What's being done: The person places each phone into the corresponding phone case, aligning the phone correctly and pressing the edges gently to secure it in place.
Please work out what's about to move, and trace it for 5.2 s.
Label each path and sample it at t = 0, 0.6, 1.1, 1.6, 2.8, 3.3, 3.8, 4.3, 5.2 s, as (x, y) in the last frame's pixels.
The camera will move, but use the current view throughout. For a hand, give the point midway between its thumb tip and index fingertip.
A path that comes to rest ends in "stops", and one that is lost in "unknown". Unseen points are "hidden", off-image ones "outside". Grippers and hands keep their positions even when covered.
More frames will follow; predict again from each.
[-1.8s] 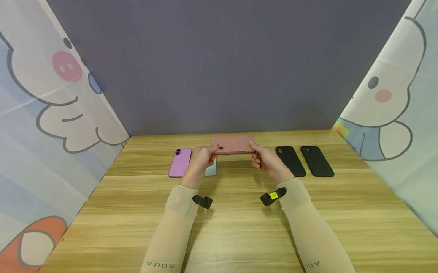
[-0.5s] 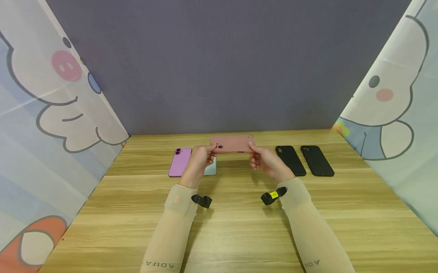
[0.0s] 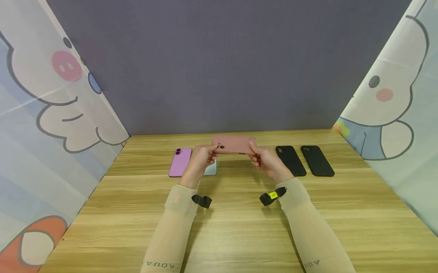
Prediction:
phone in pink case: (233, 145) (234, 145) (233, 145) (235, 144) (234, 144) (238, 148) (240, 150) (240, 154) (238, 148)
left hand: (218, 147) (218, 151) (219, 151) (220, 148) (217, 148) (219, 148) (218, 149) (220, 150) (228, 152)

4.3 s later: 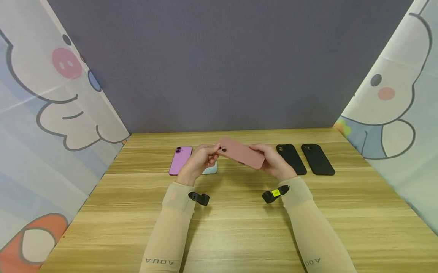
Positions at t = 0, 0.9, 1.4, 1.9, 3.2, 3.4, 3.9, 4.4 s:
left hand: (220, 148) (228, 150) (225, 150) (227, 153) stops

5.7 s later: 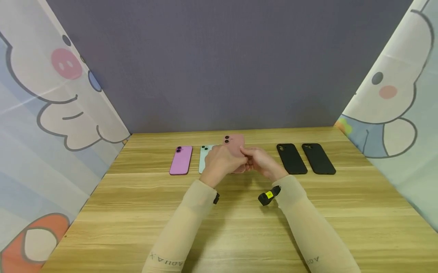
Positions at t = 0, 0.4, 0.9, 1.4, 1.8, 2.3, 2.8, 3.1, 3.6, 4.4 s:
left hand: (239, 163) (237, 164) (237, 166) (238, 164) (238, 163) (238, 162) (237, 163) (238, 166) (237, 165) (216, 148)
right hand: (238, 153) (243, 156) (259, 157) (274, 154) (285, 159) (289, 157) stops

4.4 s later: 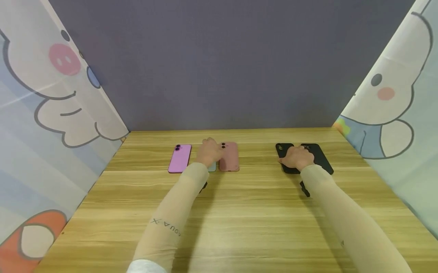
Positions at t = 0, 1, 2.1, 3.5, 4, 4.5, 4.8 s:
left hand: (215, 147) (181, 150) (179, 158) (174, 157) (171, 157) stops

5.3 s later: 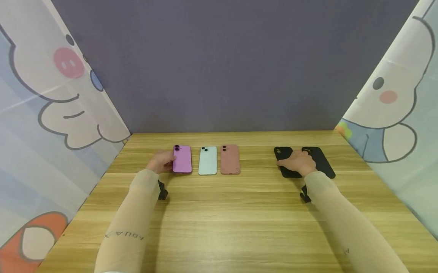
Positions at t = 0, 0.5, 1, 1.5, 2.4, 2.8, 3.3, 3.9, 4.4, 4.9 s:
purple phone: (182, 159) (187, 157) (191, 156) (196, 156) (204, 155) (206, 155) (210, 155) (216, 156) (220, 155) (221, 155)
black phone case: (288, 162) (283, 161) (278, 160) (274, 159) (269, 158) (267, 157) (261, 157) (256, 156) (253, 153) (252, 154)
left hand: (172, 159) (177, 156) (181, 157) (185, 157) (194, 157) (197, 157) (202, 157) (207, 158) (210, 157) (212, 156)
right hand: (288, 161) (281, 165) (276, 166) (273, 165) (269, 161) (267, 162) (261, 159) (256, 159) (254, 153) (253, 153)

